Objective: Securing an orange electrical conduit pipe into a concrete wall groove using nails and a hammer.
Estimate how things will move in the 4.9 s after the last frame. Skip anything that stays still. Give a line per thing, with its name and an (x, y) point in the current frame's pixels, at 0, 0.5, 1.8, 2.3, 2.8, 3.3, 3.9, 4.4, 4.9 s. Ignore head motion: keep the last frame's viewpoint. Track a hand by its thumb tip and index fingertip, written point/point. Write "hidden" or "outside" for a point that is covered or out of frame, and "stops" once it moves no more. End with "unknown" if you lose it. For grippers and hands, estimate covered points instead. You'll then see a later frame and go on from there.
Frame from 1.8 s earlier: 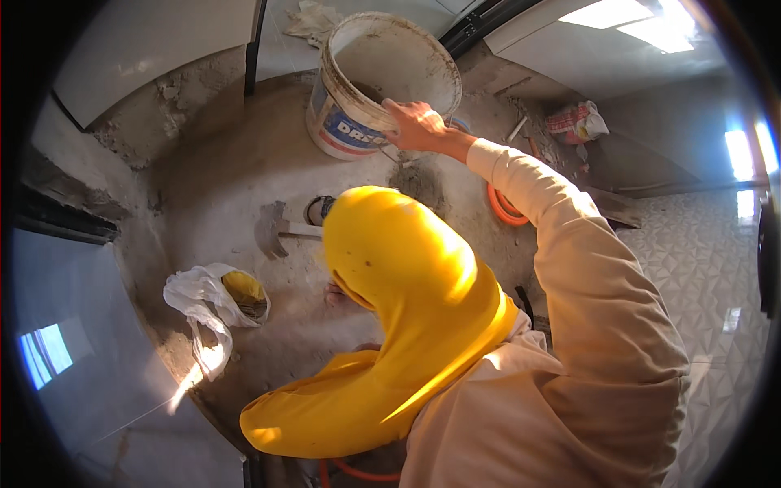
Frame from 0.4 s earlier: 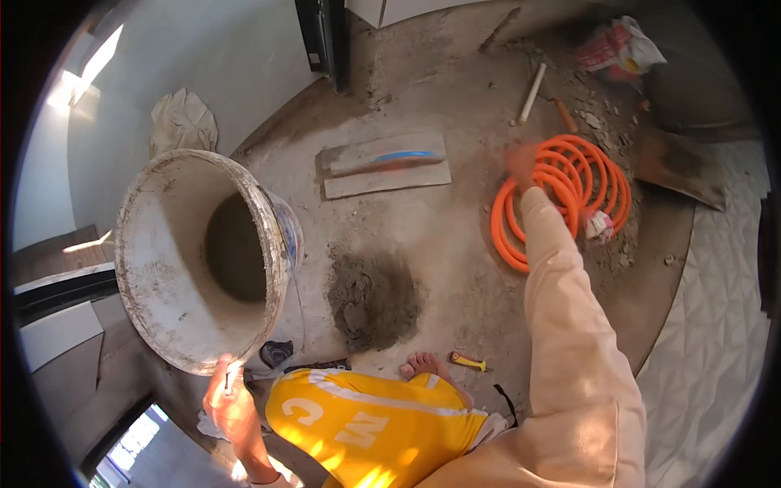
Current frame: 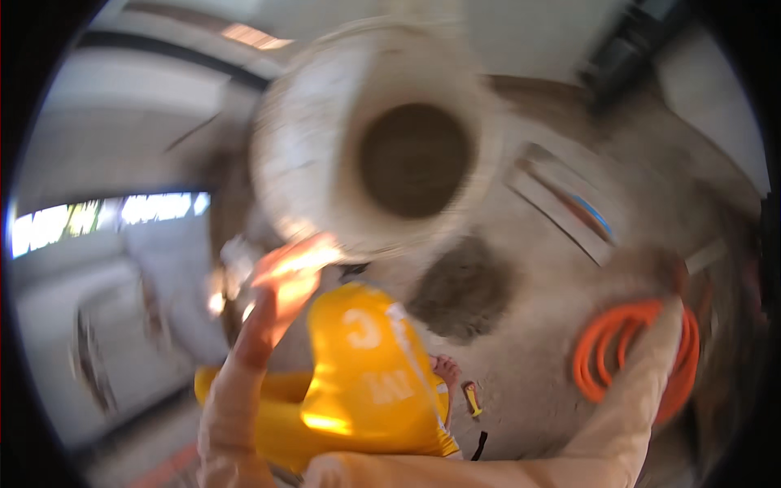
white plastic bucket: (381, 144) (405, 127) (442, 130) (442, 130) hidden hidden hidden hidden hidden
short white pipe with a nail through its end: (705, 256) (678, 261) (79, 213) (109, 432) outside outside (174, 487) (198, 471) (198, 472)
claw hammer: (314, 254) (314, 254) (314, 254) (347, 233) (373, 217) (371, 192) (301, 183) (262, 213) (220, 238)
left hand: (308, 259)/(322, 245) (350, 247)/(358, 240) (210, 317)/(204, 313) (162, 386)/(159, 372) (176, 481)/(178, 482) (166, 475)/(168, 483) (170, 472)/(176, 485) (202, 439)/(205, 444) (202, 440)/(204, 444)
right hand: (671, 258)/(673, 252) (659, 262)/(660, 254) (233, 342)/(222, 281) (233, 405)/(228, 391) (369, 229)/(375, 221) (367, 208)/(375, 204) (304, 203)/(312, 202) (254, 237)/(261, 230) (215, 260)/(220, 253)

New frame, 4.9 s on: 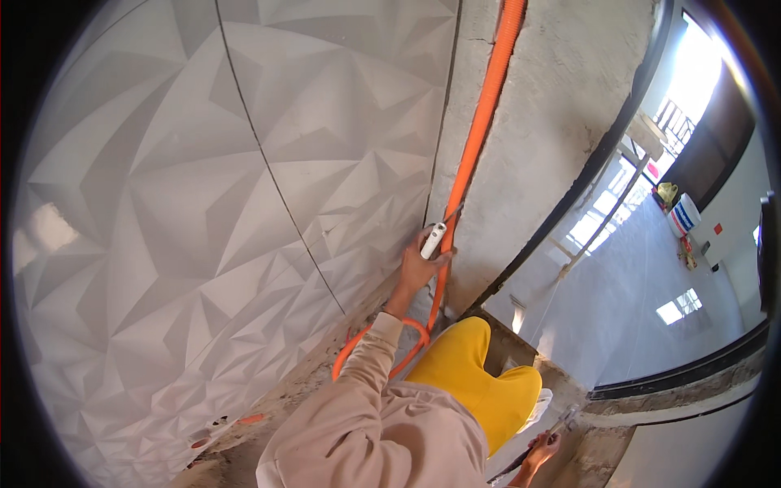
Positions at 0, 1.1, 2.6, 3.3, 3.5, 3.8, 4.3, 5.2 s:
short white pipe with a nail through its end: (432, 244) (462, 219) (485, 153) (486, 152) (496, 149) (494, 150) (499, 152) (463, 179)
claw hammer: (553, 432) (559, 388) (551, 347) (563, 296) (563, 293) (582, 306) (559, 263) (563, 251)
left hand: (447, 251)/(438, 237) (463, 242)/(458, 220) (479, 180)/(467, 150) (482, 176)/(470, 148) (489, 181)/(476, 147) (489, 180)/(477, 148) (495, 183)/(481, 150) (460, 197)/(465, 183)
right hand: (547, 431)/(547, 433) (549, 395)/(550, 397) (541, 368)/(545, 369) (549, 320)/(552, 311) (551, 315)/(554, 309) (552, 297)/(557, 292) (537, 259)/(541, 244) (528, 268)/(541, 253)

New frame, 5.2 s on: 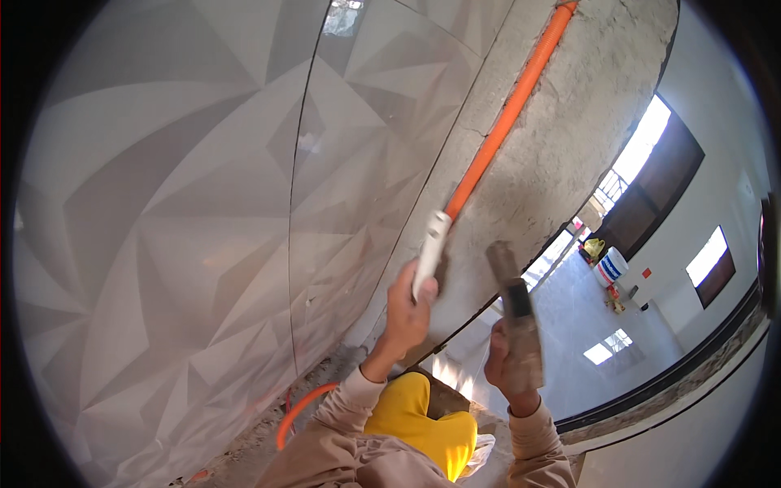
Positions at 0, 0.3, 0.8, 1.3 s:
short white pipe with a nail through its end: (430, 256) (499, 321) (477, 345) (462, 317)
claw hammer: (517, 320) (555, 309) (547, 321) (526, 280)
left hand: (427, 273)/(430, 259) (482, 341)/(480, 319) (447, 220)/(445, 195) (442, 220)/(446, 184)
right hand: (481, 334)/(493, 321) (500, 323)/(514, 318) (501, 324)/(515, 331) (489, 290)/(488, 302)

